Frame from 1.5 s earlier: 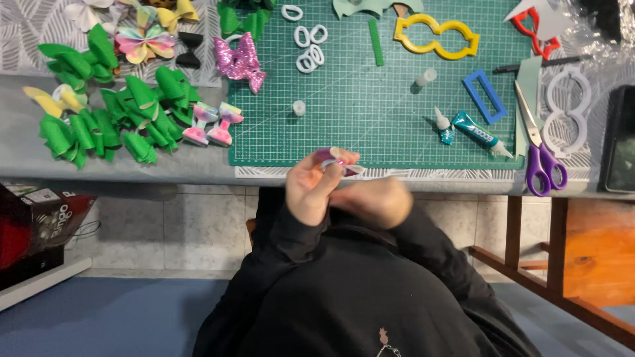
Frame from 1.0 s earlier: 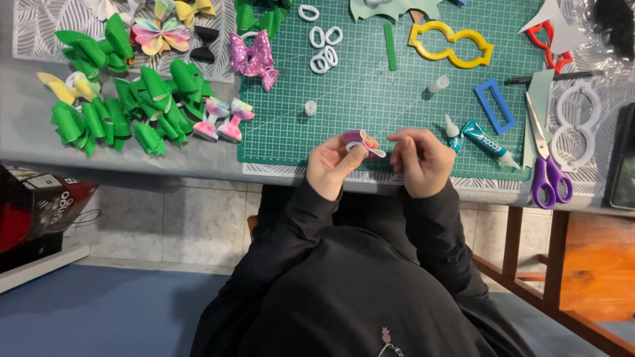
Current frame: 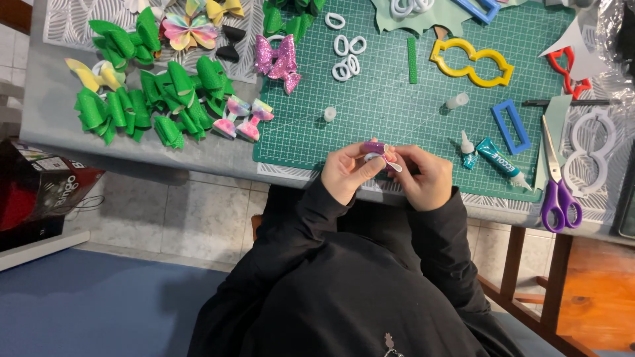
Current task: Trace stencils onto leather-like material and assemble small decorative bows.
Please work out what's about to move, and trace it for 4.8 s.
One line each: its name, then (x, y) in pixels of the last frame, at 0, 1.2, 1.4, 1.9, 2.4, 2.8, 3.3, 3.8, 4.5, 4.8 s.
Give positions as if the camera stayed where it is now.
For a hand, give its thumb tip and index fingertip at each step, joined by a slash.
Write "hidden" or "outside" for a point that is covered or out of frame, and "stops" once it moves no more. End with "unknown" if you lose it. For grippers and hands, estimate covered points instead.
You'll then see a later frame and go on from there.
right hand: (392, 154)/(389, 148) (386, 159)/(387, 150) (387, 159)/(387, 149) (387, 163)/(387, 151) (387, 164)/(390, 150) (414, 159)/(401, 169) (415, 147)/(401, 160) (420, 164)/(409, 175) (415, 143)/(403, 159) (417, 146)/(405, 155)

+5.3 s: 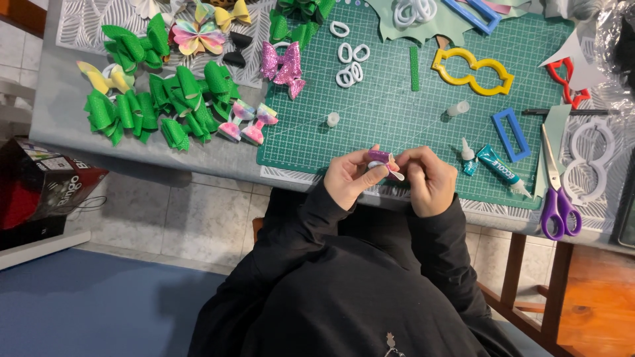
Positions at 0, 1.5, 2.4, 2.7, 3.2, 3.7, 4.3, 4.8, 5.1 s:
right hand: (415, 159)/(403, 160) (421, 154)/(409, 166) (421, 174)/(414, 183) (425, 154)/(413, 166) (420, 152)/(407, 171) (420, 160)/(406, 172) (424, 154)/(410, 171) (429, 161)/(402, 176) (426, 159)/(401, 175)

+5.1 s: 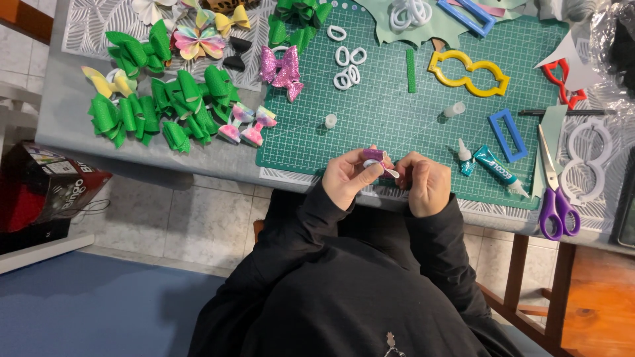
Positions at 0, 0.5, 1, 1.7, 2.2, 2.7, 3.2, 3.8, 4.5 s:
small pink glitter bow with white hair tie: (379, 162) (379, 162) (379, 161) (375, 160) (373, 161) (371, 164) (375, 166) (309, 177) (334, 187)
large teal glue tube: (498, 169) (498, 169) (498, 169) (498, 169) (498, 169) (498, 169) (498, 169) (498, 169) (563, 125)
left hand: (377, 168)/(386, 160) (378, 168)/(387, 162) (378, 168)/(387, 162) (375, 165)/(382, 157) (373, 166)/(379, 155) (371, 170)/(379, 160) (378, 173)/(378, 162) (315, 180)/(313, 173) (340, 191)/(339, 183)
right hand: (423, 159)/(399, 176) (422, 159)/(399, 176) (416, 155)/(399, 174) (405, 165)/(402, 162) (380, 179)/(391, 168) (379, 182)/(391, 168) (397, 171)/(398, 165) (473, 173)/(484, 167) (533, 132)/(545, 120)

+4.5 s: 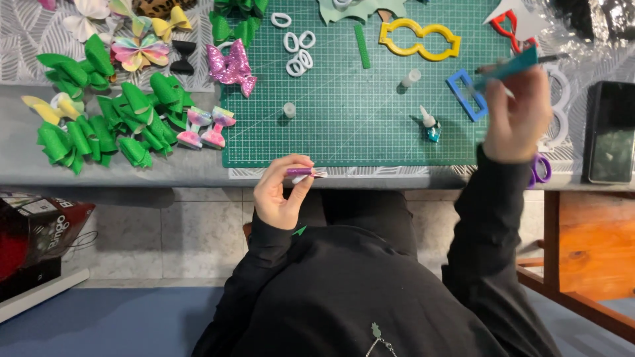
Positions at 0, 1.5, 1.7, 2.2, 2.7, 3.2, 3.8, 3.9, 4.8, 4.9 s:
small pink glitter bow with white hair tie: (305, 173) (385, 136) (389, 144) (391, 152) (381, 152) (305, 189) (313, 154) (319, 156) (321, 161) (318, 163)
large teal glue tube: (510, 67) (433, 97) (429, 109) (437, 124) (453, 93) (447, 46) outside stops
tall translucent glue cap: (411, 77) (387, 121) (382, 123) (387, 130) (401, 108) (433, 64) outside stops
left hand: (312, 176)/(308, 168) (383, 148)/(393, 134) (383, 154)/(384, 137) (381, 156)/(386, 140) (369, 154)/(373, 143) (311, 192)/(314, 182) (326, 160)/(331, 145) (330, 160)/(333, 143) (332, 166)/(336, 156) (329, 175)/(336, 158)
right hand: (494, 82)/(503, 67) (408, 120)/(412, 98) (406, 124)/(419, 112) (410, 139)/(431, 104) (432, 101)/(446, 82) unknown

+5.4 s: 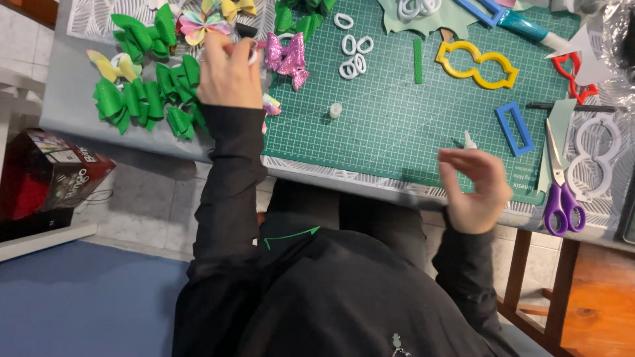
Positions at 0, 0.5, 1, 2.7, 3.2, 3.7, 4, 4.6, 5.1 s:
small pink glitter bow with white hair tie: (254, 52) (266, 70) stops
small rolled-up teal glue tube: (469, 143) (473, 146) (424, 150) (560, 65) (531, 69) stops
short translucent glue cap: (335, 110) (335, 110) (382, 137) (537, 56) (529, 49) stops
leopard-print faux leather with tan back: hidden hidden hidden hidden hidden (291, 5) (374, 63) (399, 146) (393, 131)
left hand: (259, 54)/(251, 47) (342, 119)/(328, 87) (378, 146)/(386, 127) unknown
right hand: (438, 165)/(458, 151) (463, 153)/(482, 139) (421, 149)/(429, 136) (550, 68)/(570, 58) (556, 82)/(575, 70) (479, 119)/(489, 104) (417, 154)/(443, 101) (441, 172)/(450, 173) (465, 160)/(467, 147)

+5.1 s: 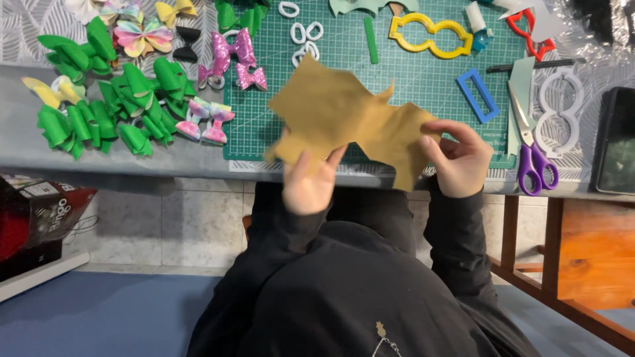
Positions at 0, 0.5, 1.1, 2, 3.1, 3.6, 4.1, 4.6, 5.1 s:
leopard-print faux leather with tan back: (352, 121) (367, 125) (368, 113) (375, 105) stops
white bow stencil: (559, 111) (559, 111) (559, 111) (559, 111) (559, 109) (586, 111) (395, 100) (398, 98) (401, 101)
left hand: (303, 150)/(300, 120) (332, 159)/(331, 127) (374, 158)/(384, 112) (377, 163)/(375, 109) (301, 174)/(298, 170) (319, 168)/(315, 165) (376, 121)/(374, 70) (376, 125)/(371, 69) (377, 131)/(372, 78)
right hand: (433, 137)/(434, 124) (420, 125)/(431, 104) (396, 144)/(399, 107) (377, 166)/(393, 107) (542, 143)/(581, 134) (578, 153)/(613, 128) (413, 127)/(423, 74) (408, 127)/(428, 70) (416, 130)/(433, 72)

